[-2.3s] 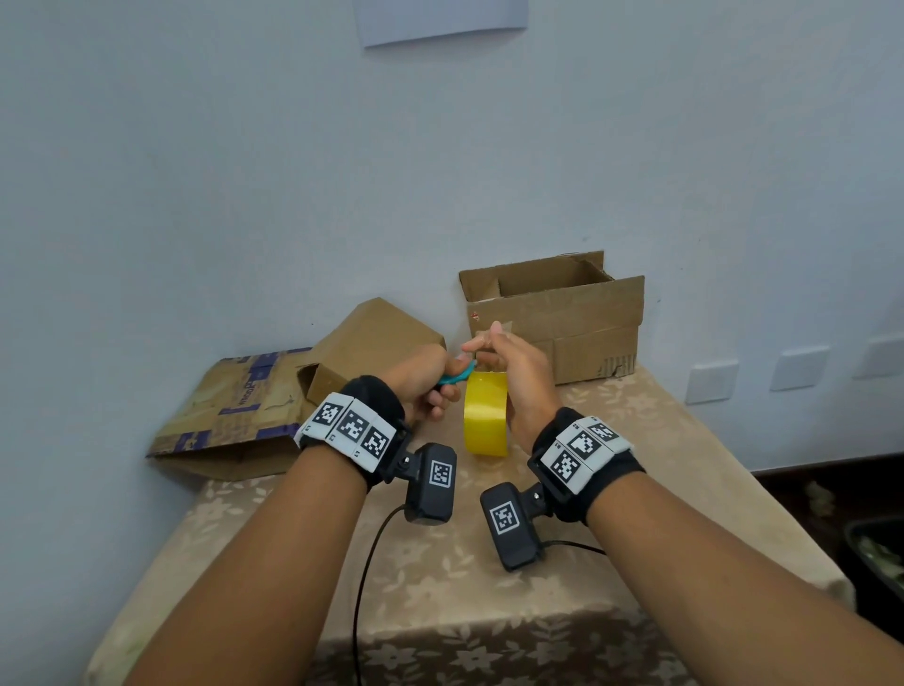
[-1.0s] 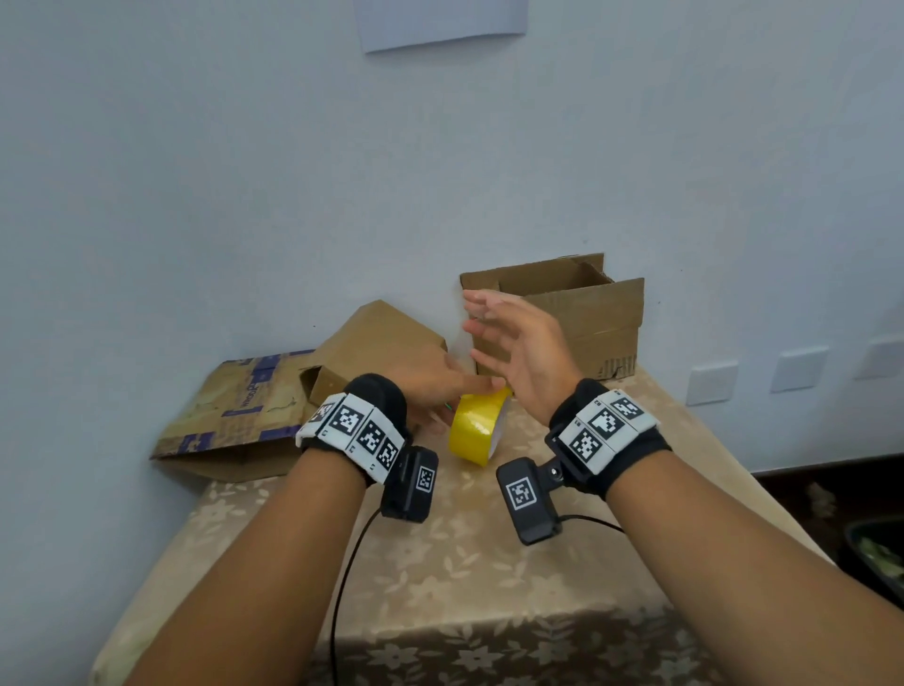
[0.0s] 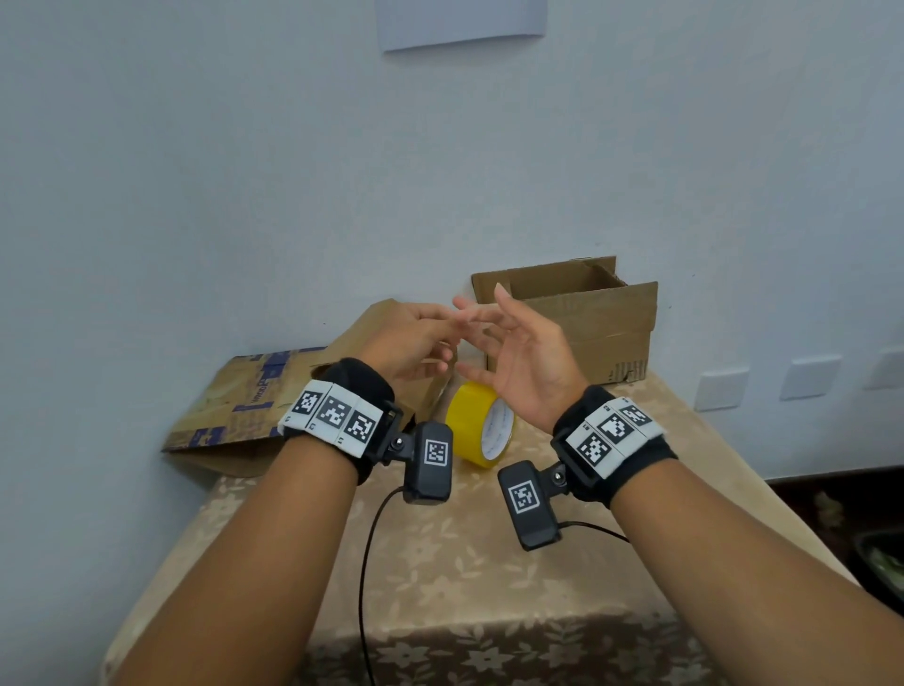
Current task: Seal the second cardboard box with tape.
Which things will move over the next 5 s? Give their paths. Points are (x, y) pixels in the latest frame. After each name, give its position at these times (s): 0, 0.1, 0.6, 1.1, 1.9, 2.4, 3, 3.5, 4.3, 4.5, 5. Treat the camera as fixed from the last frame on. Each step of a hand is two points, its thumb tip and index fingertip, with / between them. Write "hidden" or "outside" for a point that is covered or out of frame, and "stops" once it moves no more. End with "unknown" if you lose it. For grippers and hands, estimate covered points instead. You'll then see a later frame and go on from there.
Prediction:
strip of clear tape: (470, 349) (470, 350) (469, 351) (472, 344) (471, 343) (471, 338) (461, 308) (454, 295) (442, 302) (447, 299) (454, 303)
left hand: (472, 318)/(473, 325) (469, 318)/(469, 327) (467, 322)/(481, 318) (472, 295)/(479, 316) (477, 308)/(465, 331) (467, 305)/(470, 309) (450, 298)/(434, 281) (446, 273)/(426, 242) (414, 274)/(399, 252) (424, 276)/(407, 257) (430, 280)/(414, 259)
right hand: (493, 291)/(465, 319) (488, 293)/(462, 320) (485, 289)/(458, 333) (482, 295)/(457, 339) (479, 302)/(455, 342) (475, 304)/(444, 328) (458, 341)/(440, 347) (451, 345)/(438, 337) (485, 351)/(474, 348) (497, 368)/(498, 377) (490, 380)/(505, 383)

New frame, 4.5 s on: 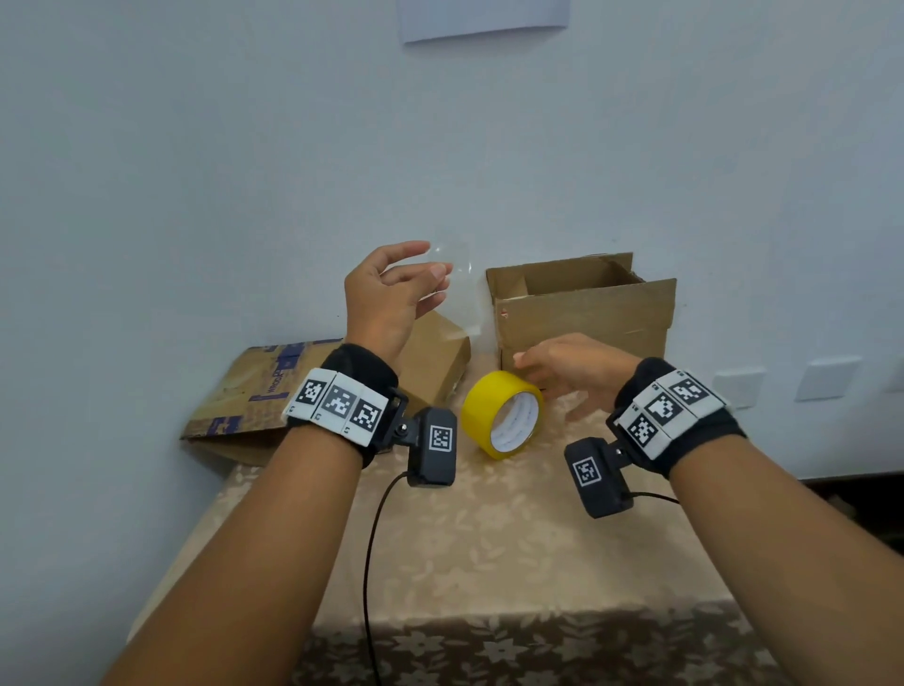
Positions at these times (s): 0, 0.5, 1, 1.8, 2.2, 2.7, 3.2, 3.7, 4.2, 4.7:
strip of clear tape: (465, 293) (472, 297) (467, 298) (489, 335) (508, 314) (511, 319) (504, 324) (519, 323) stops
left hand: (442, 269)/(425, 250) (448, 273)/(432, 252) (447, 274)/(430, 252) (466, 315)/(458, 300) (502, 318)/(496, 311) (485, 314)/(485, 311) (458, 307)/(464, 312) (479, 304)/(483, 307) stops
right hand: (512, 363)/(513, 372) (505, 375)/(520, 378) (504, 373)/(513, 364) (504, 369)/(507, 361) (522, 372)/(522, 363) (513, 371)/(514, 353) (508, 376)/(504, 340) (535, 373)/(537, 354) (533, 370)/(531, 356) (524, 370)/(523, 362)

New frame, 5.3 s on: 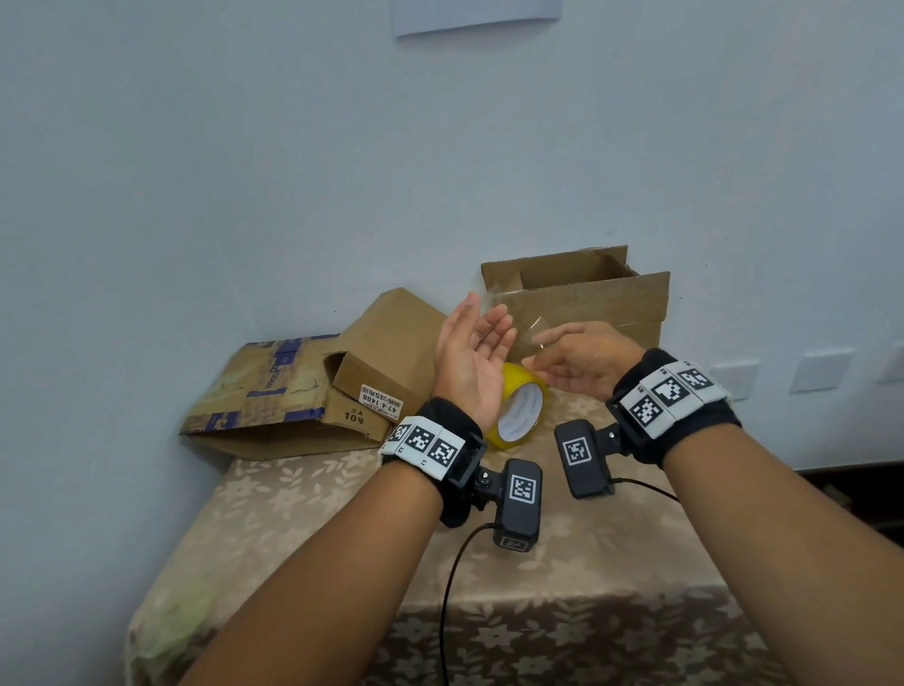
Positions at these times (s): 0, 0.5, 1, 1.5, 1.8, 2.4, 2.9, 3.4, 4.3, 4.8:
small cardboard box with white label: (391, 351) (391, 351) (391, 351) (391, 351) (391, 351) (391, 351) (392, 356) (404, 357) (425, 359) (423, 360)
strip of clear tape: (524, 317) (524, 319) (515, 302) (451, 263) (380, 268) (316, 293) (326, 312) (366, 300) (402, 333) (405, 346)
left hand: (479, 302)/(478, 301) (478, 302)/(477, 302) (465, 294)/(477, 298) (397, 259)/(393, 250) (347, 281)/(330, 261) (285, 301)/(273, 288) (313, 321)/(314, 314) (339, 305)/(340, 295) (386, 329)/(378, 300) (395, 338)/(387, 301)
right hand: (531, 369)/(532, 343) (524, 363)/(531, 357) (553, 320)/(544, 321) (513, 281)/(502, 277) (437, 303)/(426, 294) (368, 329)/(382, 307) (392, 335)/(418, 323) (387, 319)/(417, 285) (434, 286)/(434, 307) (429, 304)/(395, 330)

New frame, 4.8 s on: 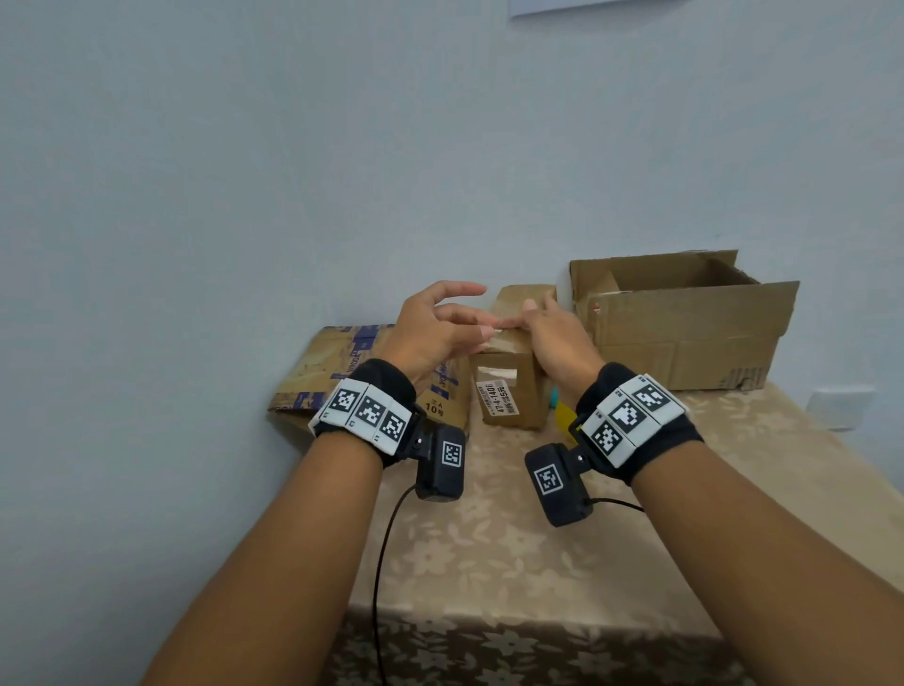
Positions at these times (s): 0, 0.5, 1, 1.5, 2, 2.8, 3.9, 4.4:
left hand: (492, 333)/(483, 293) (498, 345)/(491, 301) (474, 332)/(465, 292) (494, 345)/(486, 301) (492, 348)/(484, 304) (496, 347)/(478, 300) (498, 334)/(447, 268) (486, 298)/(477, 267)
right hand: (525, 300)/(486, 324) (521, 310)/(505, 314) (520, 342)/(489, 332) (517, 328)/(488, 295) (520, 354)/(497, 342) (500, 357)/(497, 326) (503, 366)/(497, 328) (503, 370)/(496, 329)

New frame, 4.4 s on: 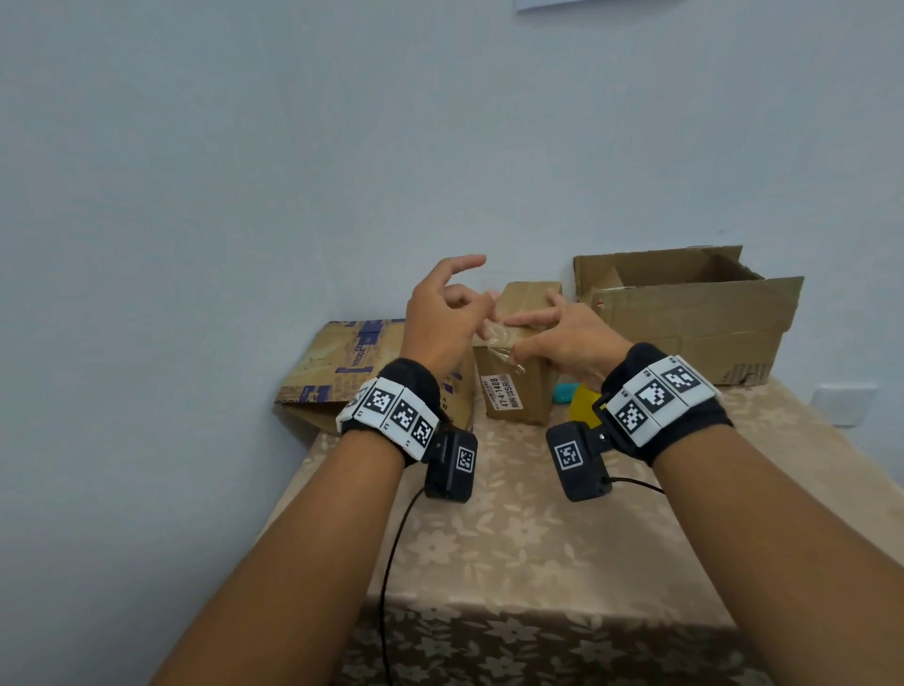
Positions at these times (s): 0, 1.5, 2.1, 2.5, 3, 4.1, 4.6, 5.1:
small cardboard box with white label: (518, 354) (520, 355) (522, 354) (520, 354) (520, 355) (529, 350) (536, 345) (535, 345)
strip of clear tape: (500, 344) (505, 345) (506, 343) (507, 344) (508, 343) (516, 338) (525, 332) (520, 331)
left hand: (491, 292)/(481, 262) (505, 333)/(515, 333) (496, 333)/(509, 306) (492, 339)/(511, 327) (501, 379)/(511, 322) (519, 346)/(531, 314) (535, 307)/(540, 294) (523, 292)/(533, 287)
right hand: (507, 364)/(500, 324) (504, 361)/(509, 326) (507, 357)/(513, 321) (507, 359)/(512, 320) (514, 369)/(516, 319) (569, 291)/(553, 266) (651, 362)/(629, 334) (632, 401)/(605, 376)

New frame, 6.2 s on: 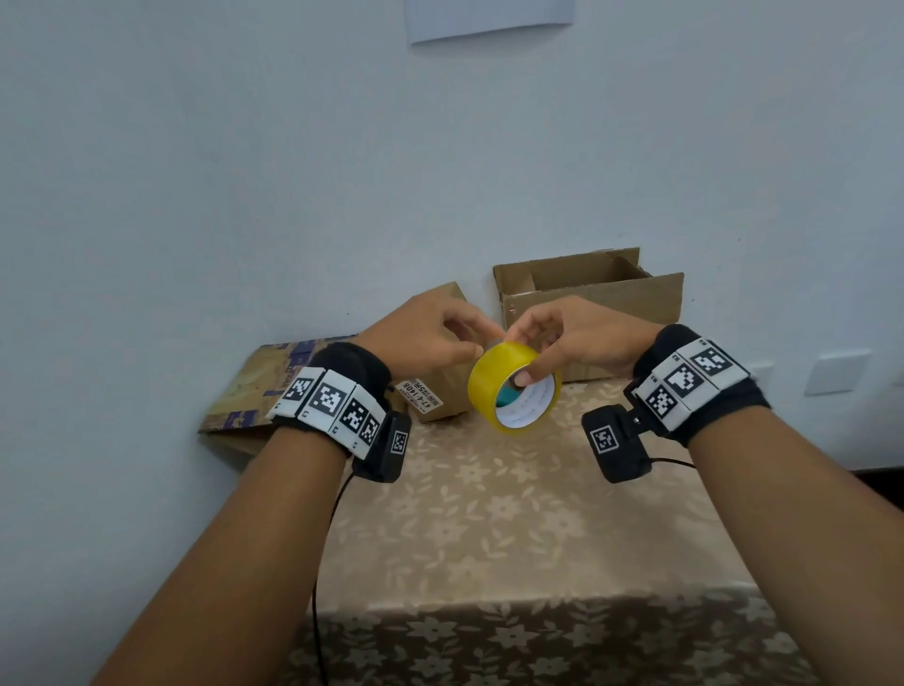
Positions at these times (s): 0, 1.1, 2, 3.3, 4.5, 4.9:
yellow tape roll: (513, 386) (502, 394) (508, 379) (492, 376) (537, 415) (559, 414)
left hand: (482, 349)/(503, 337) (484, 352)/(480, 351) (495, 342)/(490, 337) (484, 298)/(478, 298) (511, 296)/(506, 298) (493, 364)/(500, 374)
right hand: (521, 383)/(508, 352) (507, 379)/(496, 360) (506, 360)/(512, 375) (485, 377)/(472, 333) (540, 420)/(506, 377) (563, 415)/(527, 369)

